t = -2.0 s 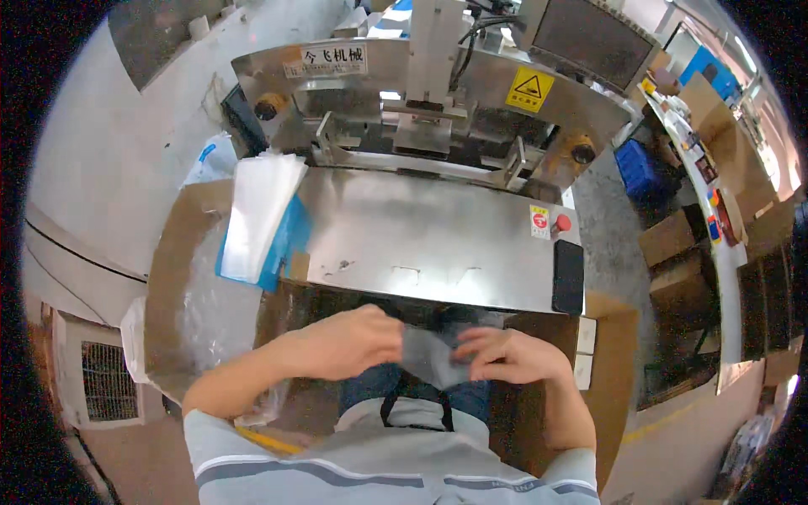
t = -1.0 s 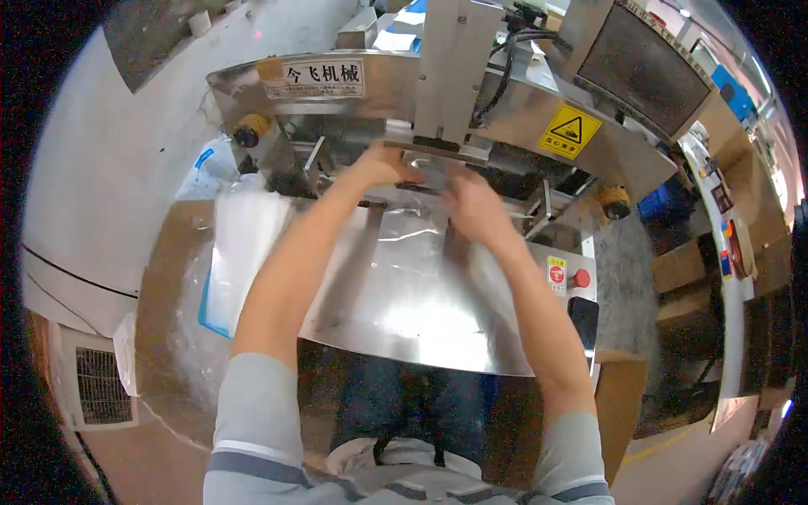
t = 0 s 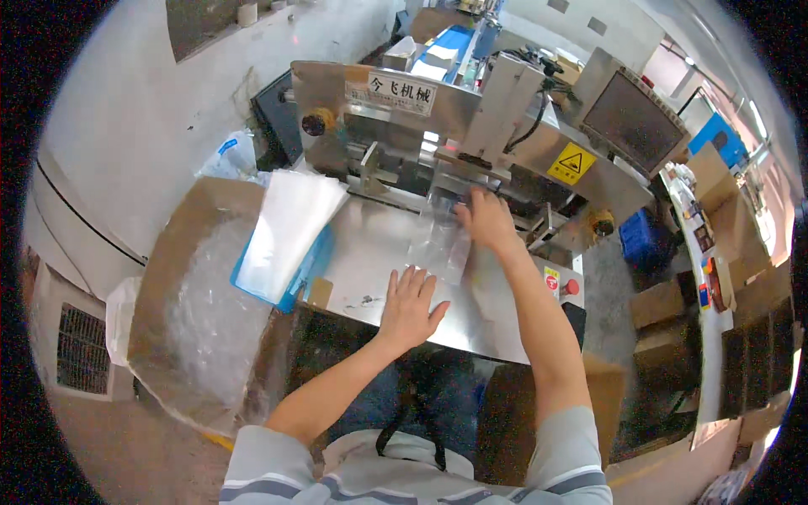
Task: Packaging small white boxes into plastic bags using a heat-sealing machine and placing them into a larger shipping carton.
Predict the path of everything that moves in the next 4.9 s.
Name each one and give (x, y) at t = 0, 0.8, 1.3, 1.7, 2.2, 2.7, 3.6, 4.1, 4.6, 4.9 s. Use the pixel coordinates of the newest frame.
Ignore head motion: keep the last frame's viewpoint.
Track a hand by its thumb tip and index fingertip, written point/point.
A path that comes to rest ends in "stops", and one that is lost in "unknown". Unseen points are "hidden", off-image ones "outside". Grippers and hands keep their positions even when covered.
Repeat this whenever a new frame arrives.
white box-shaped napkin pack with gold logo: hidden (449, 233) (449, 233) (452, 234) (475, 347) (594, 409) (546, 449) hidden hidden hidden
clear plastic bag: hidden hidden hidden hidden hidden hidden hidden (280, 216) (255, 187) (374, 303)
left hand: (450, 307)/(436, 279) (438, 291)/(409, 257) (430, 266)/(401, 243) (442, 217)/(424, 220) (468, 342)/(466, 316) (464, 238)/(449, 237) (232, 228)/(236, 219) (279, 209)/(265, 205) (262, 193)/(240, 177) (405, 314)/(407, 300)
right hand: (462, 209)/(478, 193) (478, 205)/(488, 192) (481, 255)/(483, 249) (467, 246)/(472, 240) (484, 362)/(500, 307) (600, 423)/(601, 413) (518, 433)/(513, 436) (569, 407)/(569, 402) (582, 380)/(586, 367) (528, 358)/(549, 329)

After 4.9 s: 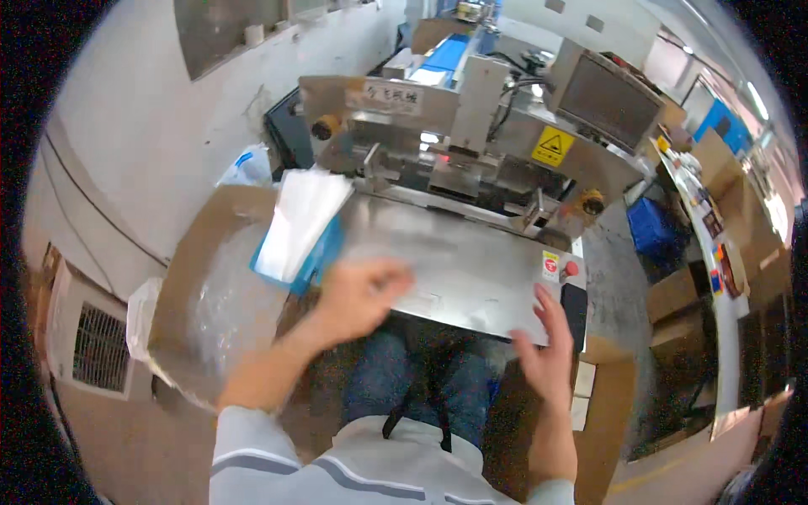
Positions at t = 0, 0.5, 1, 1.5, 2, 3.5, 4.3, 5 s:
clear plastic bag: (379, 271) (449, 343) (462, 359) (450, 311) (448, 227) (451, 222) hidden hidden
white box-shaped napkin pack with gold logo: hidden hidden hidden hidden hidden hidden (449, 219) (469, 234)
left hand: (406, 280)/(408, 269) (446, 352)/(443, 341) (445, 358)/(441, 351) (427, 304)/(421, 301) (445, 188)/(437, 189) (460, 288)/(434, 248) (443, 266)/(415, 235) (463, 232)/(443, 219)
right hand: (526, 326)/(545, 297) (479, 346)/(485, 343) (480, 366)/(485, 362) (485, 322)/(487, 320) (486, 201)/(487, 201) (475, 189)/(479, 180) (486, 245)/(489, 235) (489, 249)/(505, 243)

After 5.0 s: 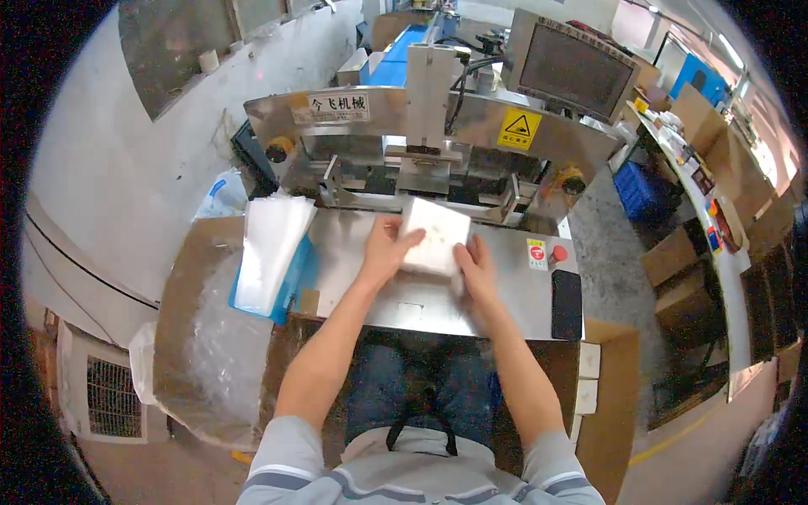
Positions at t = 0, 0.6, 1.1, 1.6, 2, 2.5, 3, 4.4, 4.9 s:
white box-shaped napkin pack with gold logo: (433, 236) (567, 366) (565, 455) (568, 454) hidden hidden hidden hidden hidden
clear plastic bag: hidden hidden hidden hidden (259, 238) (293, 204) (440, 341) (404, 272) (412, 235)
left hand: (427, 235)/(405, 224) (448, 235)/(434, 227) (423, 233)/(423, 223) (315, 289)/(313, 274) (260, 229)/(244, 229) (283, 230)/(282, 220) (418, 339)/(413, 337) (395, 228)/(393, 232) (411, 187)/(403, 178)
right hand: (458, 248)/(476, 236) (577, 381)/(587, 356) (567, 462)/(560, 466) (540, 447)/(544, 450) (587, 386)/(597, 370) (564, 336)/(579, 304) (466, 319)/(469, 313) (449, 237)/(452, 241) (436, 201)/(440, 184)

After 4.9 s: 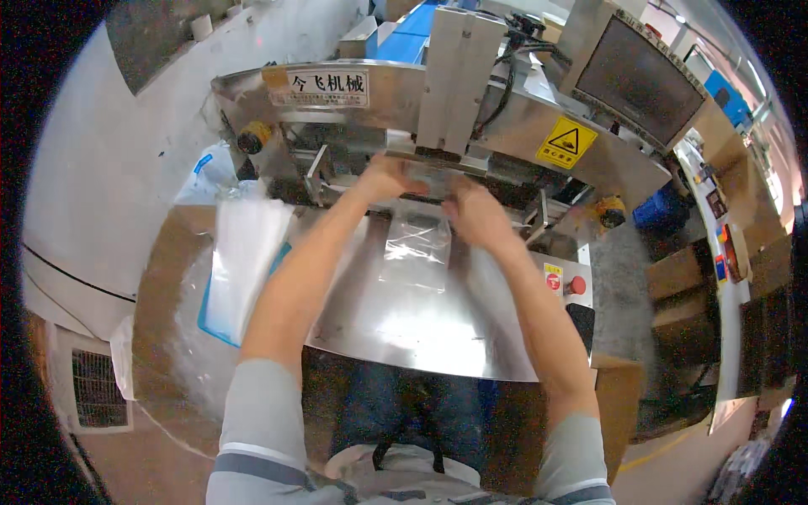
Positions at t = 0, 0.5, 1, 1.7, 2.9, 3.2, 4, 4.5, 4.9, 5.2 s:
clear plastic bag: (418, 242) (423, 223) (425, 228) (399, 364) (416, 428) (413, 446) (343, 403) hidden hidden hidden
white napkin stack with gold logo: hidden hidden hidden (410, 303) (465, 382) (463, 400) (517, 357) (466, 367) (471, 391) (500, 360)
left hand: (423, 187)/(414, 173) (443, 322)/(421, 285) (438, 319)/(420, 287) (375, 331)/(329, 289) (439, 400)/(432, 326) (439, 405)/(436, 332) (311, 359)/(312, 323) (232, 330)/(242, 319) (411, 328)/(468, 334) (491, 328)/(499, 316)
right hand: (451, 206)/(457, 185) (443, 224)/(452, 192) (449, 204)/(457, 180) (434, 389)/(433, 385) (477, 404)/(528, 317) (474, 407)/(511, 342) (548, 348)/(546, 328) (531, 358)/(514, 335) (504, 366)/(509, 338) (520, 341)/(522, 325)

